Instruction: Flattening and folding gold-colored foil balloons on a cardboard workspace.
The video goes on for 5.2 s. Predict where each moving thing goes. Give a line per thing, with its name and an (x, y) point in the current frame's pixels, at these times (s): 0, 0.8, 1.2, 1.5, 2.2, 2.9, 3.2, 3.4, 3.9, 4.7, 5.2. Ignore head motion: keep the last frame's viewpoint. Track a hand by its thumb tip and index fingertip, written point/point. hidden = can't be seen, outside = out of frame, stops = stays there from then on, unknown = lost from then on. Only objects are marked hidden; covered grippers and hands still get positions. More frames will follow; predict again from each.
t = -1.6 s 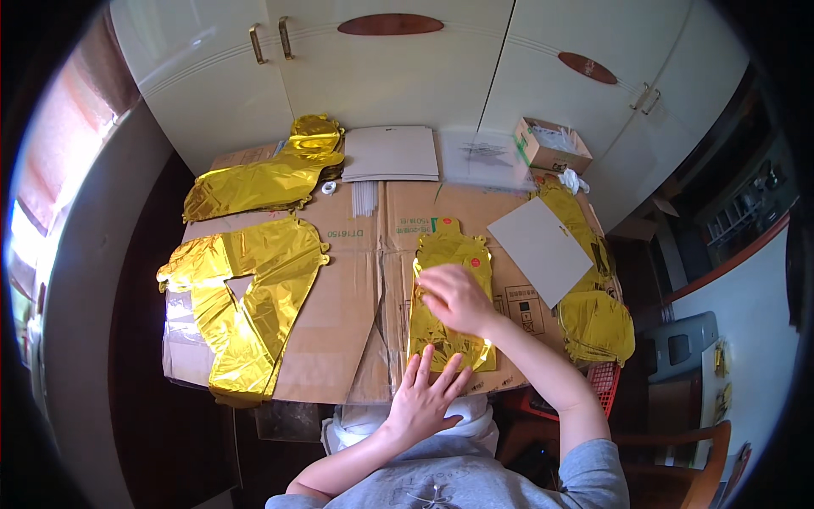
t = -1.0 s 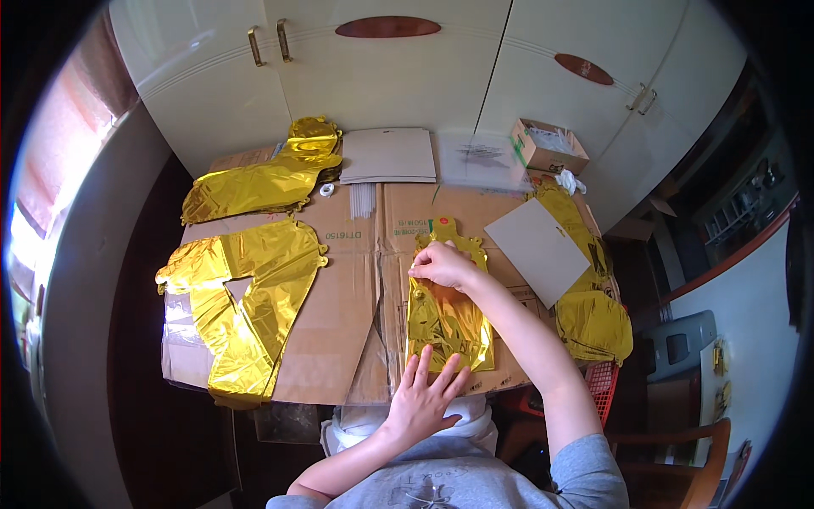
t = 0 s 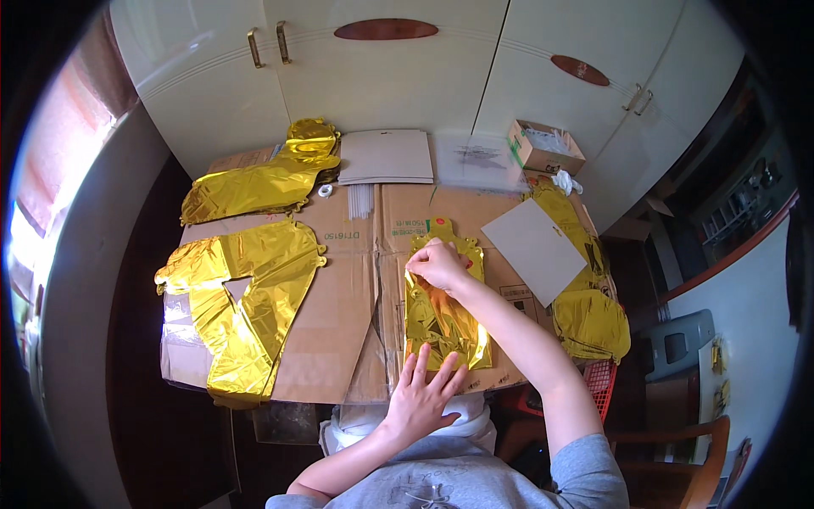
right hand: (407, 268)/(409, 267) (403, 314)/(409, 253) (400, 279)/(410, 234) (396, 259)/(412, 224) (466, 378)/(465, 355) (461, 365)/(472, 335) (463, 324)/(475, 296) (465, 307)/(476, 281) (513, 281)/(520, 239) (544, 269)/(539, 245) (426, 344)/(425, 310)

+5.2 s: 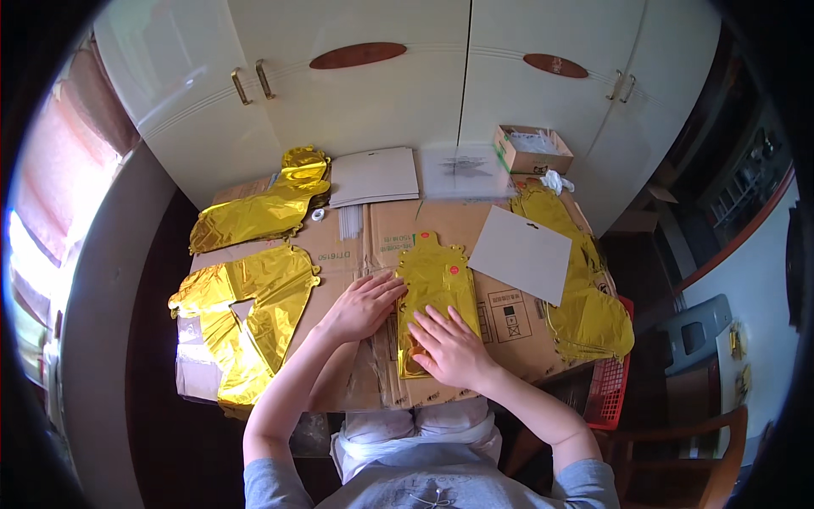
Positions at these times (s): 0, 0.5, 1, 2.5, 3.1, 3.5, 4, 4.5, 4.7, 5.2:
left hand: (393, 309)/(402, 286) (401, 327)/(403, 289) (402, 333)/(404, 282) (376, 365)/(400, 327) (376, 396)/(402, 368) (387, 392)/(400, 362) (383, 397)/(403, 365) (384, 385)/(401, 329) (387, 365)/(400, 309) (394, 316)/(395, 275)

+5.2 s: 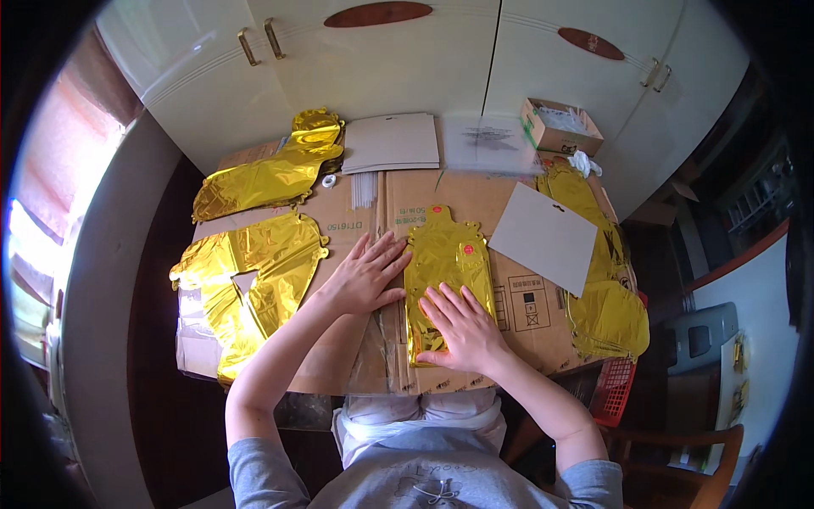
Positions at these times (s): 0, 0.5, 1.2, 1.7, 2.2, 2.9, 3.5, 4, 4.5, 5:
folded gold foil balloon: (449, 281) (450, 285) (438, 291) (437, 291) (438, 291) (441, 290) (443, 289) (438, 287) (443, 291) (438, 268)
gray cardboard backing card: (544, 237) (544, 237) (544, 237) (544, 237) (544, 237) (544, 237) (544, 237) (544, 237) (544, 227) (469, 365)
left hand: (405, 294)/(408, 250) (403, 320)/(410, 290) (394, 404)/(416, 375) (402, 408)/(413, 375) (427, 423)/(433, 381) (424, 417)/(421, 367) (416, 379)/(408, 317) (412, 317)/(398, 262) (467, 411)/(474, 358) (375, 368)/(357, 325)
right hand: (419, 354)/(426, 299) (430, 387)/(420, 358) (431, 381)/(431, 342) (433, 390)/(423, 354) (433, 397)/(434, 349) (451, 391)/(456, 341) (426, 360)/(418, 326) (450, 338)/(441, 302) (549, 271)/(535, 237) (493, 411)/(484, 395)

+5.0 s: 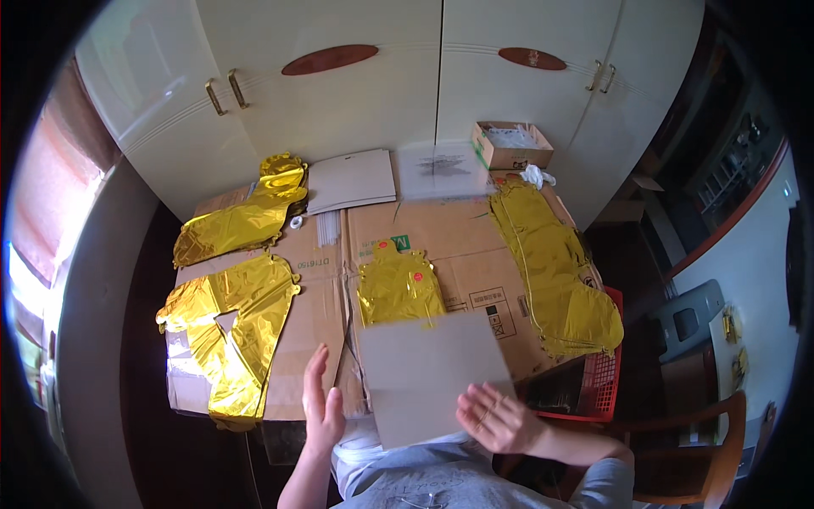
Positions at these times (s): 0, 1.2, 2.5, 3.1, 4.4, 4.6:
folded gold foil balloon: (402, 298) (402, 298) (408, 284) (407, 279) (415, 336) (414, 336)
gray cardboard backing card: (436, 377) (418, 359) stops
left hand: (351, 389)/(331, 351) (428, 401)/(423, 354) (432, 404)/(427, 356) (436, 395)/(431, 348) (436, 395)/(421, 356) (437, 396)/(423, 356)
right hand: (469, 419)/(456, 404) (435, 335)/(432, 311) (433, 291)/(440, 286) (436, 291)/(442, 286) (457, 335)/(438, 333) (453, 334)/(437, 330)

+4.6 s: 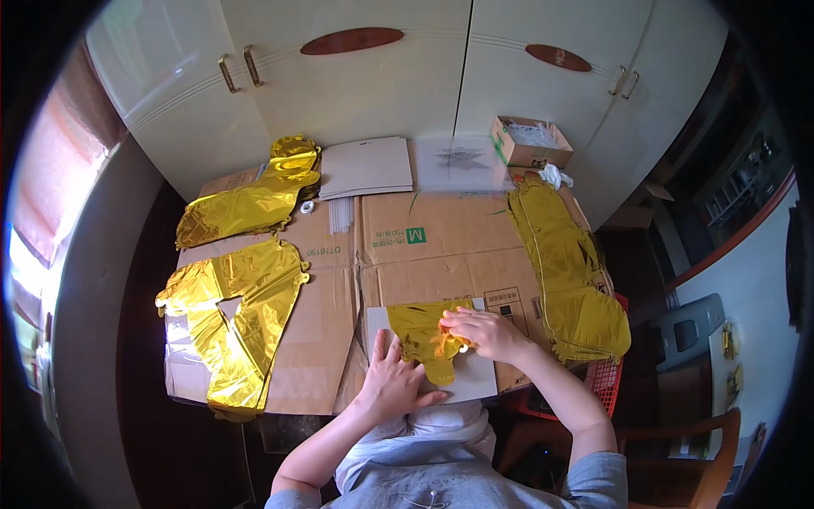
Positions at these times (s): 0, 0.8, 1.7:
folded gold foil balloon: (427, 333) (421, 272) (420, 271)
right hand: (466, 332)/(449, 327) (448, 284)/(451, 275) (443, 287)/(444, 274)

